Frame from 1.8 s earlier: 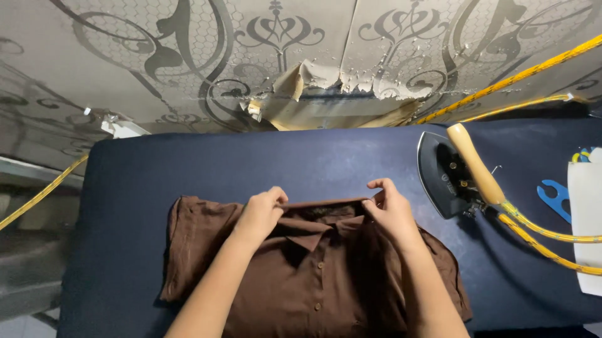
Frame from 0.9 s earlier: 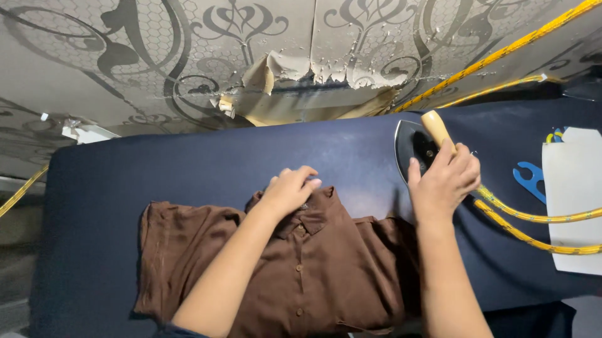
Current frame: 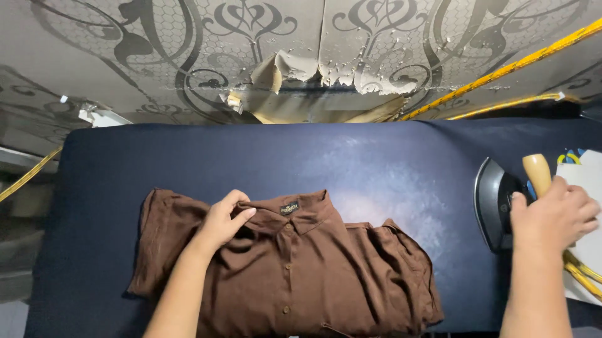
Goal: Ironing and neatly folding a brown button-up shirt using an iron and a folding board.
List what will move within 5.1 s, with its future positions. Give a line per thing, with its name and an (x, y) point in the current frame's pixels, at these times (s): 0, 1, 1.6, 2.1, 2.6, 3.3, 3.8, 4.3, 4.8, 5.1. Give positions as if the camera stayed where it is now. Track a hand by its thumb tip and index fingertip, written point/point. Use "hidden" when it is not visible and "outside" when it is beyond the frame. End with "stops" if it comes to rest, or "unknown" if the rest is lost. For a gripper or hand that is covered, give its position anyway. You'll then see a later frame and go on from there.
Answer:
brown button-up shirt: (287, 274) (549, 150) (284, 247) (282, 223) (312, 237) (301, 215) (265, 205) (250, 212) (246, 199) (249, 204)
left hand: (253, 214)/(247, 209) outside (164, 209)/(139, 204) (183, 280)/(160, 267) (192, 287)/(191, 275) (120, 163)/(110, 175) (151, 194)/(151, 204) (148, 193)/(148, 189) (146, 224)/(115, 185) (124, 245)/(88, 227)
right hand: (518, 195)/(555, 183) outside outside (367, 276)/(377, 268) (450, 332)/(460, 328) (389, 128)/(406, 126) (228, 106)/(219, 103) (170, 137)/(156, 131) (149, 137)/(142, 122) (182, 181)/(189, 157)

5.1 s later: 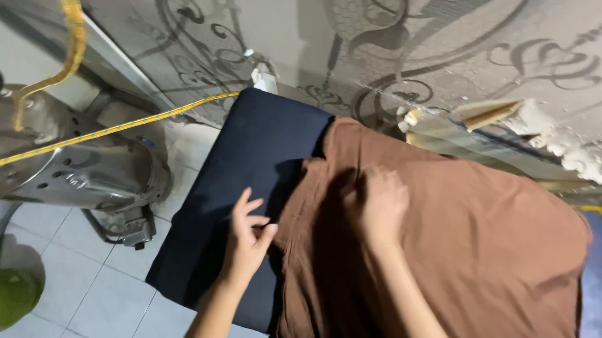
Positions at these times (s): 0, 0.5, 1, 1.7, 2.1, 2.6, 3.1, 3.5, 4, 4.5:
brown button-up shirt: (428, 249) (407, 258) (401, 244) (422, 252) (415, 254) (409, 252) (396, 246) (384, 243) (408, 259) (423, 262)
left hand: (273, 227)/(247, 193) (285, 285)/(278, 257) (528, 337)/(535, 319) (565, 321)/(568, 297) (578, 329)/(582, 305) (572, 329)/(574, 307) outside (581, 244)/(597, 240) outside (274, 181)/(252, 182)
right hand: (351, 187)/(370, 166) (476, 304)/(518, 309) outside (538, 284)/(560, 274) (570, 310)/(582, 303) outside/(587, 335) outside outside outside outside

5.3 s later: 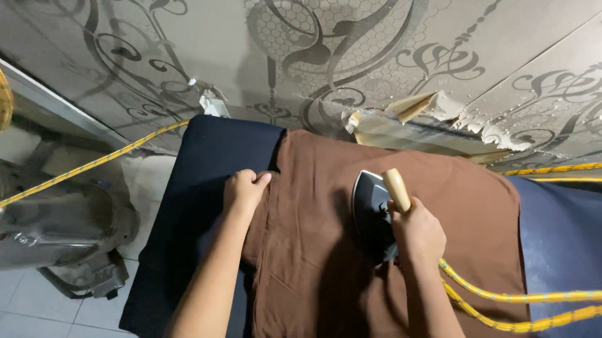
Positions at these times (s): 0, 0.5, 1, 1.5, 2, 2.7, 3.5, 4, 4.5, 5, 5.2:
brown button-up shirt: (386, 249) (397, 245) (394, 245) (395, 238) (395, 245) (389, 247) (404, 266) (396, 261) (411, 251) (413, 238) (407, 247)
steam iron with wooden handle: (384, 214) (329, 170) (315, 145) (310, 225) (336, 211) (308, 328) (387, 241) (503, 266) (473, 335) outside outside
left hand: (270, 176)/(253, 186) (264, 177)/(257, 175) (266, 230)/(252, 224) (258, 243)/(245, 226) (278, 313)/(265, 313) (253, 253)/(244, 229) (286, 224)/(275, 196) (283, 226)/(273, 199) (352, 307)/(341, 270) (349, 299)/(343, 266) (339, 301)/(332, 271)
right hand: (387, 205)/(403, 212) (331, 157)/(338, 155) (316, 125)/(330, 121) (310, 221)/(325, 214) (334, 208)/(345, 198) outside/(316, 329) (378, 235)/(383, 229) (501, 264)/(509, 258) outside/(457, 336) (599, 325)/outside outside

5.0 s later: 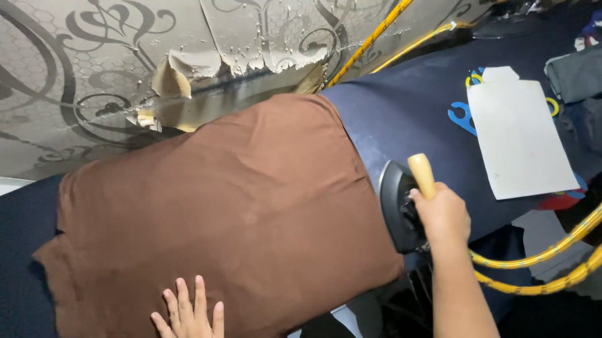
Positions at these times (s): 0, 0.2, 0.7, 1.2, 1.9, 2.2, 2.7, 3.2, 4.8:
brown button-up shirt: (226, 221) (227, 231) (237, 239) (217, 242) (207, 259) (219, 253) (249, 207) (293, 140) (220, 294)
steam iron with wooden handle: (409, 205) (410, 188) (339, 216) (201, 326) outside (345, 261) (407, 185) (427, 174) hidden
white folding board: (519, 136) (519, 136) (519, 136) (519, 136) (519, 136) (519, 136) (519, 136) (499, 132) outside
left hand: (220, 303)/(197, 279) (214, 310)/(191, 289) outside outside outside (224, 325)/(200, 300) (273, 270)/(254, 242) (423, 160)/(435, 130) (96, 337)/(114, 324)
right hand: (413, 191)/(429, 192) (410, 190)/(421, 182) (342, 215)/(342, 204) outside/(196, 327) outside (348, 256)/(361, 248) (408, 193)/(428, 163) (501, 140)/(526, 143) (175, 191)/(151, 186)

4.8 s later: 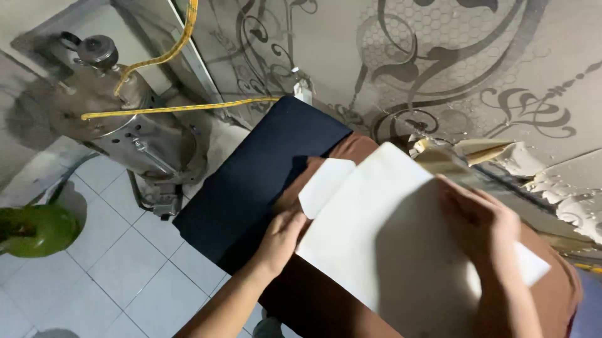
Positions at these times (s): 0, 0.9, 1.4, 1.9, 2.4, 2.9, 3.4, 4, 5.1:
brown button-up shirt: (376, 291) (382, 291) (383, 291) (401, 295) (420, 272) (416, 270) (422, 257) (429, 264) (427, 265)
white folding board: (409, 239) (346, 225) (363, 214) stops
right hand: (448, 211)/(443, 193) (327, 215)/(348, 188) outside outside outside outside (432, 241)/(438, 239) (380, 239)/(387, 225) (413, 245)/(421, 239)

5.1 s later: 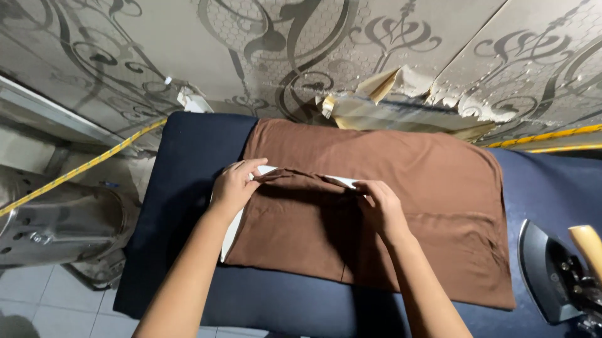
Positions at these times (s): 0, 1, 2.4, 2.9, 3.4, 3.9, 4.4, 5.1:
brown button-up shirt: (372, 211) (376, 218) (372, 206) (363, 210) (363, 210) (363, 210) (363, 210) (356, 216)
steam iron with wooden handle: (563, 272) (563, 272) (487, 231) (263, 236) (244, 218) (404, 261) (524, 262) (579, 274)
left hand: (256, 183)/(264, 164) (264, 241)/(258, 233) (249, 233)/(242, 234) (214, 237)/(213, 237) (164, 247)/(141, 238) (247, 228)/(215, 201) (234, 221)/(202, 195) (270, 127)/(254, 127)
right hand: (354, 198)/(358, 189) (350, 263)/(346, 246) (482, 223)/(493, 192) (279, 229)/(291, 225) (268, 208)/(275, 196) (423, 261)/(435, 257) (540, 251)/(555, 256) (465, 155)/(486, 154)

